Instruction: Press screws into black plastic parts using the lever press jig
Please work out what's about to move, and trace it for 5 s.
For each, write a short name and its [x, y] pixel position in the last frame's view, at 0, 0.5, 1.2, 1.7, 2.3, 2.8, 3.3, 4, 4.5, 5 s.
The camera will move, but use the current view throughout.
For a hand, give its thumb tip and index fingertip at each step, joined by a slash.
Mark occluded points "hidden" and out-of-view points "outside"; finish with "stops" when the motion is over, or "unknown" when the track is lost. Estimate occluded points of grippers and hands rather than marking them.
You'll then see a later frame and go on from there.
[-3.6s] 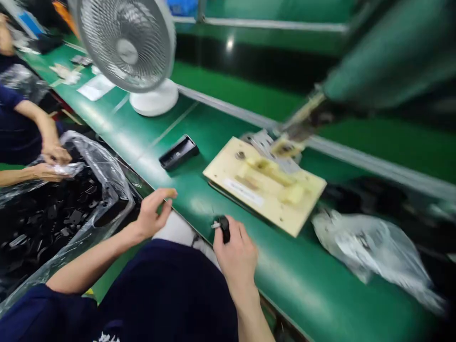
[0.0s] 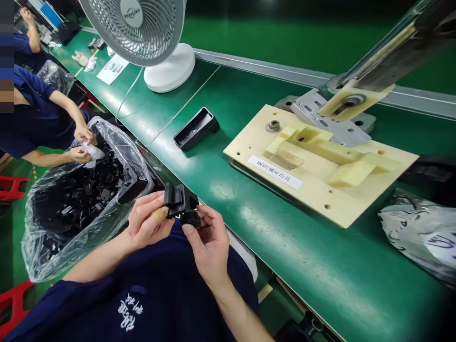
black knob with metal screw: [190, 219] [291, 261] hidden hidden [243, 241] [229, 239] [219, 235] [267, 241] [342, 218] [292, 152]
black curved plastic clamp: [178, 198] [264, 240] hidden hidden [255, 237] [244, 242] [232, 237] [285, 247] [374, 229] [315, 152]
black rectangular plastic housing: [196, 129] [196, 129] [204, 134] [197, 196] [199, 215] [200, 225] [198, 223] [195, 181] [182, 151] [179, 155]
left hand: [171, 206]/[167, 211] [185, 226]/[177, 219] [207, 127]/[207, 136] [178, 176]/[210, 190] [197, 209]/[208, 207] [208, 211]/[211, 212] [210, 212]/[210, 212] [211, 182]/[202, 174] [183, 147]/[178, 140] [241, 177]/[252, 167]
right hand: [186, 220]/[195, 203] [278, 256]/[279, 229] unknown

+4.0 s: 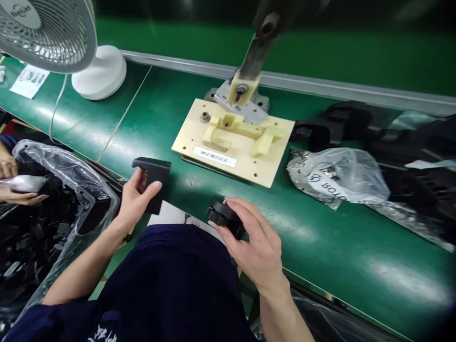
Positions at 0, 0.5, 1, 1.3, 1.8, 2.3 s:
black knob with metal screw: [217, 217] [256, 180] [220, 134] [220, 131] [229, 132] hidden
black curved plastic clamp: [230, 217] [274, 182] [234, 131] [232, 129] [245, 132] [215, 140]
black rectangular plastic housing: [152, 182] [135, 155] [132, 160] stops
left hand: [163, 180]/[156, 174] [131, 151]/[124, 145] [186, 168]/[191, 156] [209, 155]/[219, 143] [221, 145]/[229, 127] [222, 143]/[205, 125]
right hand: [217, 216]/[222, 200] [252, 183]/[261, 163] [224, 137]/[235, 116] [230, 156]/[231, 134] [248, 150]/[256, 125] [219, 153]/[233, 141]

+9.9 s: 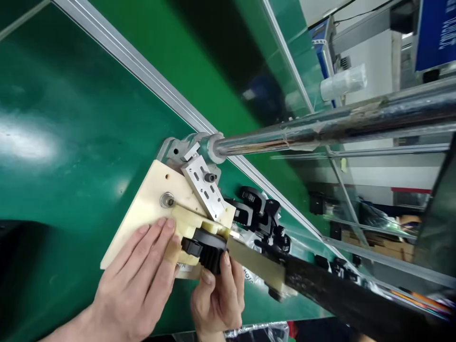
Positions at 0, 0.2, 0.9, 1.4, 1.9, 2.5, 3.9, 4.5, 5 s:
black knob with metal screw: [191, 247] [192, 247] [189, 281] [190, 276] stops
black curved plastic clamp: [211, 248] [212, 248] [203, 258] [201, 248] stops
left hand: [170, 261]/[178, 238] [170, 262]/[181, 241] [188, 256]/[192, 210] [193, 260]/[191, 205] [195, 259]/[191, 207] [189, 255]/[186, 205] outside outside outside
right hand: [207, 264]/[225, 260] [211, 264]/[229, 258] [203, 280]/[214, 261] unknown

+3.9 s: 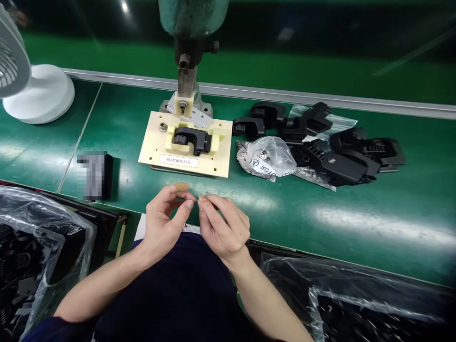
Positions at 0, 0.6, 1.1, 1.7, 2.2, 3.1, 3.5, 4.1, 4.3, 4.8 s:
small silver metal insert: [196, 199] [190, 198] [190, 198] [187, 145] [178, 117] [184, 112] stops
left hand: [192, 200]/[190, 187] [191, 195]/[181, 184] [191, 194]/[182, 186] [166, 152]/[164, 137] [167, 121]/[171, 96] [180, 112]/[175, 83] stops
right hand: [202, 203]/[197, 199] [197, 204]/[187, 197] [194, 199]/[191, 202] [186, 144]/[183, 151] [181, 119]/[180, 122] [188, 109]/[187, 117] [190, 108]/[188, 120] stops

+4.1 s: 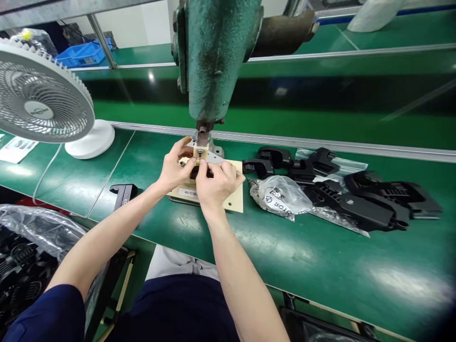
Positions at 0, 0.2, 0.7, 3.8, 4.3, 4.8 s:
steel press lever with red grip: outside outside outside [288, 145] hidden hidden
left hand: [197, 156]/[192, 137] [197, 156]/[192, 137] [195, 157]/[192, 138] [170, 175]/[170, 162] [164, 210]/[162, 193] [164, 216]/[157, 195]
right hand: [203, 155]/[201, 165] [203, 155]/[202, 166] [203, 155]/[201, 165] [215, 256]/[203, 257] unknown

